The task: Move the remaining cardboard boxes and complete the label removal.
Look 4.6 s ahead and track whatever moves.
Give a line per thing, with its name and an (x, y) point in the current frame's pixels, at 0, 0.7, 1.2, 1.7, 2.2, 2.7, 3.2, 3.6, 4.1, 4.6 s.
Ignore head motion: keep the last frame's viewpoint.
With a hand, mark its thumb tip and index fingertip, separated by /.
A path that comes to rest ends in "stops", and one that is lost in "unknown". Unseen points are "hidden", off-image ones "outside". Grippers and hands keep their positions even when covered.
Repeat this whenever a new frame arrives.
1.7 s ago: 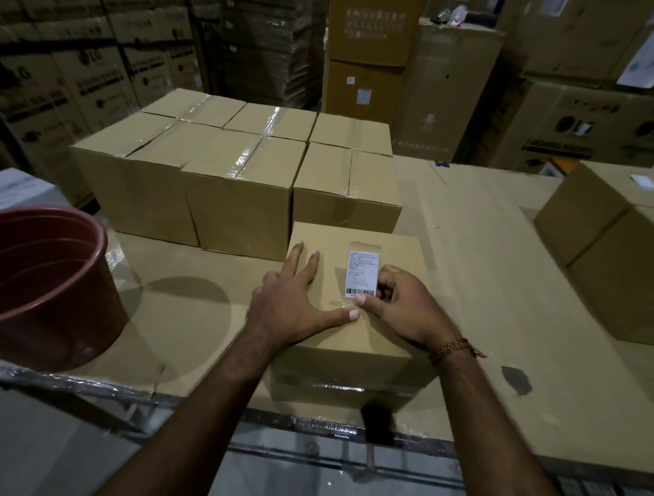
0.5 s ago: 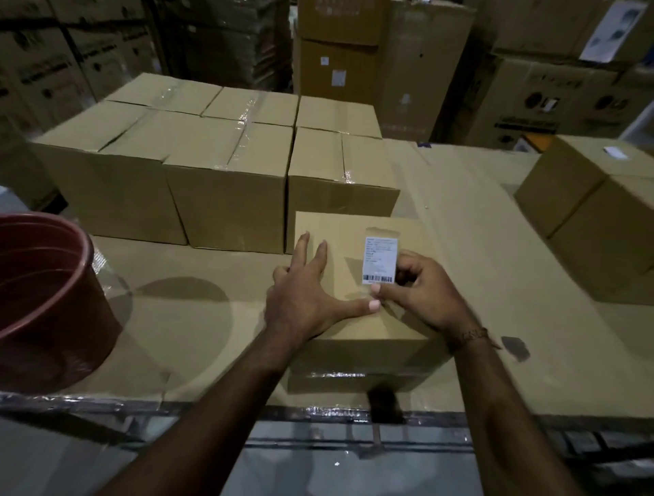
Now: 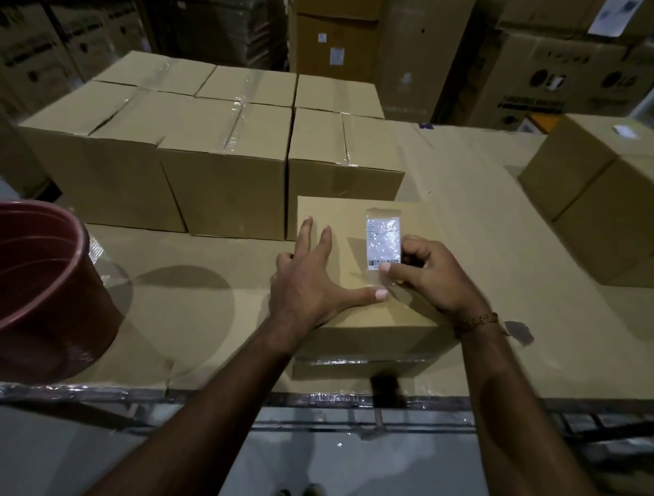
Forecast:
brown cardboard box: (370, 291) (364, 288) (367, 285) (381, 278) (381, 278) (381, 278) (381, 278) (381, 278) (392, 279) (427, 275)
white barcode label with tape: (383, 242) (381, 236) (375, 227) (250, 213) (109, 236) (82, 278) (73, 305) (73, 305) (73, 305) hidden
left hand: (385, 292)/(326, 222) (384, 301)/(327, 223) (357, 285)/(326, 235) (105, 251)/(88, 202) outside outside outside outside (166, 243)/(178, 217) (344, 284)/(340, 253)
right hand: (381, 265)/(378, 252) (390, 256)/(381, 244) (391, 238)/(375, 247) (197, 241)/(197, 237) outside outside outside (111, 244)/(129, 245) (287, 293)/(320, 268) (457, 268)/(483, 245)

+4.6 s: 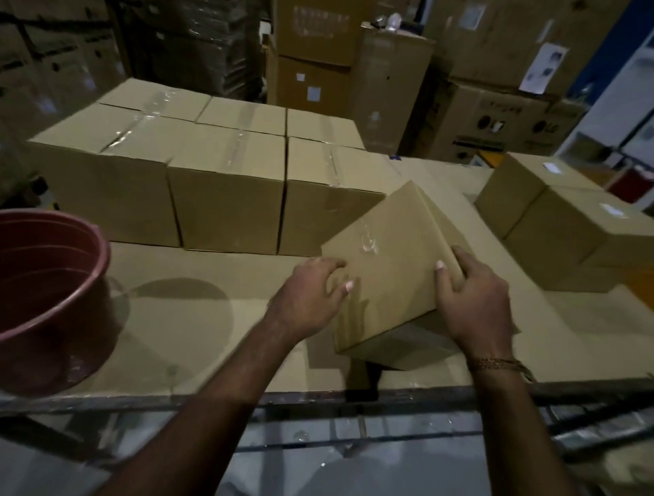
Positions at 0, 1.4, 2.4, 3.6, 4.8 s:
brown cardboard box: (409, 281) (450, 252) (428, 232) (381, 176) (388, 164)
left hand: (351, 279)/(345, 256) (456, 223)/(453, 193) (431, 205)/(417, 197) (373, 155)/(363, 139) (396, 126)/(387, 114)
right hand: (442, 262)/(459, 247) (525, 225)/(542, 216) (482, 207)/(482, 200) (419, 150)/(419, 148) (423, 143)/(423, 139)

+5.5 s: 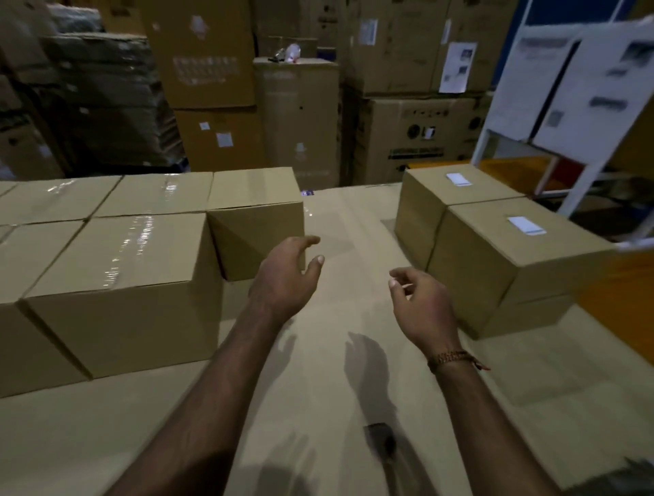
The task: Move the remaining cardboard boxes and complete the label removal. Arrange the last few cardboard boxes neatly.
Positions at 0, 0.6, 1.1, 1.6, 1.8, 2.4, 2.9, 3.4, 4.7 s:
brown cardboard box: (511, 266) (510, 261) (507, 263) (489, 277) (465, 280) (354, 352) (277, 412) (274, 404) (278, 399)
white barcode label with tape: (526, 225) (526, 225) (534, 226) (513, 237) (493, 239) (357, 327) (242, 408) (248, 398) (253, 392)
left hand: (321, 255)/(317, 235) (482, 258)/(469, 242) (535, 255)/(513, 244) (497, 261)/(475, 260) (472, 269)/(450, 266) (286, 401)/(273, 381) outside/(135, 475) (222, 404)/(191, 358) (235, 397)/(233, 360)
right hand: (397, 279)/(392, 274) (557, 247)/(565, 236) (571, 243)/(592, 230) (555, 255)/(584, 238) (535, 263)/(567, 246) (403, 381)/(458, 339) (283, 473)/(361, 401) (283, 389)/(287, 363) (264, 346)/(267, 350)

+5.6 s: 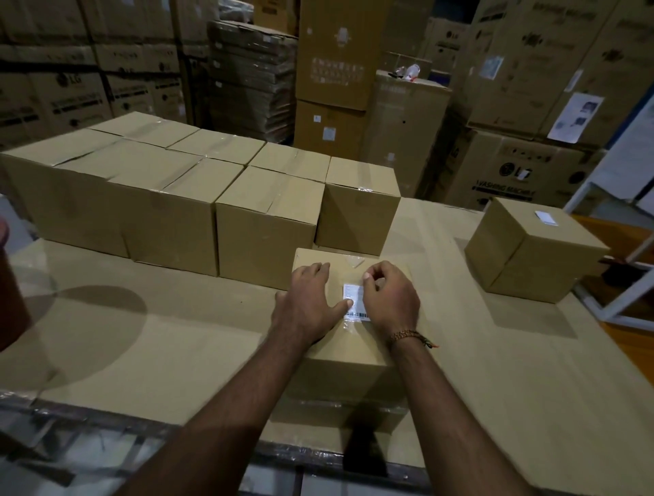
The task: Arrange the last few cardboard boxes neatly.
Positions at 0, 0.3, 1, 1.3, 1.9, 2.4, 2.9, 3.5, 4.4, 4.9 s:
brown cardboard box: (347, 332) (347, 332) (347, 332) (348, 332) (351, 334) (351, 335) (350, 335) (350, 335) (368, 344) (363, 339)
white barcode label with tape: (356, 303) (357, 300) (357, 297) (357, 295) (358, 296) (363, 298) (363, 295) (363, 295) (374, 284) (360, 289)
left hand: (351, 298)/(324, 259) (350, 297)/(325, 261) (355, 312)/(329, 266) (360, 313)/(328, 267) (355, 323)/(329, 269) (350, 327)/(328, 269) (348, 336)/(328, 271) (351, 337)/(330, 271) (352, 336)/(332, 271) (347, 329)/(326, 274)
right hand: (370, 273)/(370, 279) (367, 273)/(372, 276) (354, 299)/(362, 293) (352, 315)/(357, 297) (351, 318)/(355, 303) (352, 320)/(364, 292) (353, 316)/(359, 292) (350, 316)/(360, 305) (379, 299)/(365, 295) (356, 303)/(352, 295)

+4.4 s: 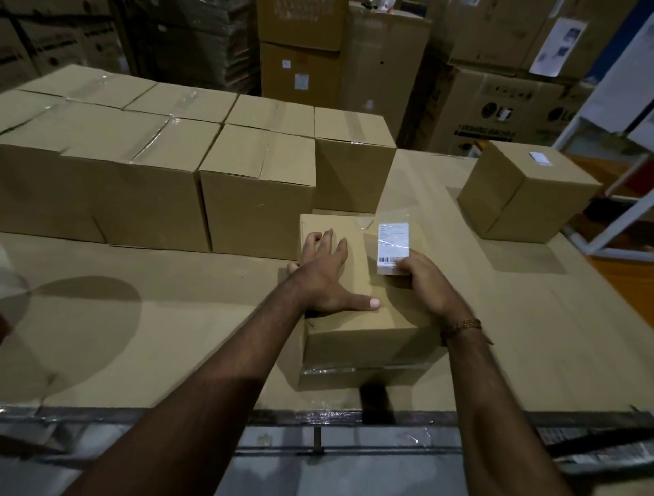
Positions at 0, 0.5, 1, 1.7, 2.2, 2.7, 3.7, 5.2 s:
brown cardboard box: (370, 302) (365, 298) (393, 303) (393, 303) (393, 303) (393, 303) (393, 303) (418, 280)
white barcode label with tape: (393, 245) (381, 252) (283, 227) outside outside outside hidden hidden
left hand: (379, 302)/(345, 236) (375, 296)/(340, 239) (243, 252)/(237, 236) outside outside outside outside (353, 332)/(339, 278)
right hand: (401, 261)/(385, 258) (379, 268)/(372, 260) (290, 239)/(279, 241) outside outside outside outside (411, 245)/(428, 238)

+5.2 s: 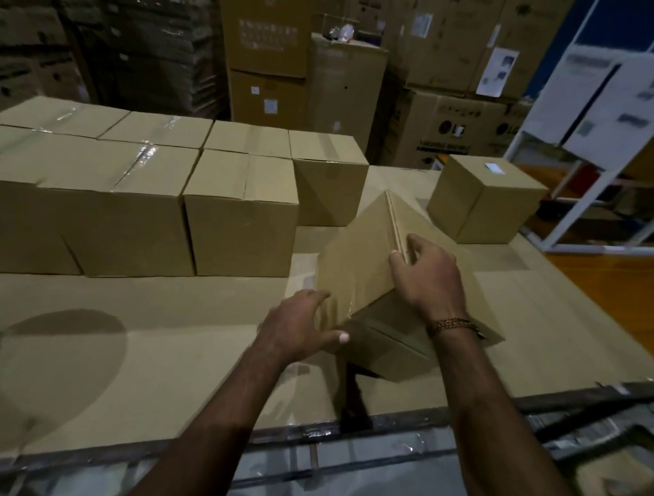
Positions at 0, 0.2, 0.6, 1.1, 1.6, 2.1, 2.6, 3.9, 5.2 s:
brown cardboard box: (399, 286) (396, 278) (420, 276) (402, 283) (396, 277) (388, 261) (372, 234) (343, 205) (351, 199)
left hand: (350, 336)/(330, 287) (368, 321)/(334, 270) (379, 244)/(333, 224) (372, 254)/(344, 226) (380, 258)/(337, 228) (354, 235)/(348, 227) (363, 210)/(339, 202) (318, 210)/(300, 181) (345, 197)/(323, 176)
right hand: (396, 250)/(409, 243) (434, 233)/(440, 235) (484, 198)/(479, 219) (435, 252)/(448, 240) (431, 252)/(436, 235) (416, 235)/(422, 223) (399, 213)/(407, 203) (369, 185)/(375, 177) (399, 174)/(395, 178)

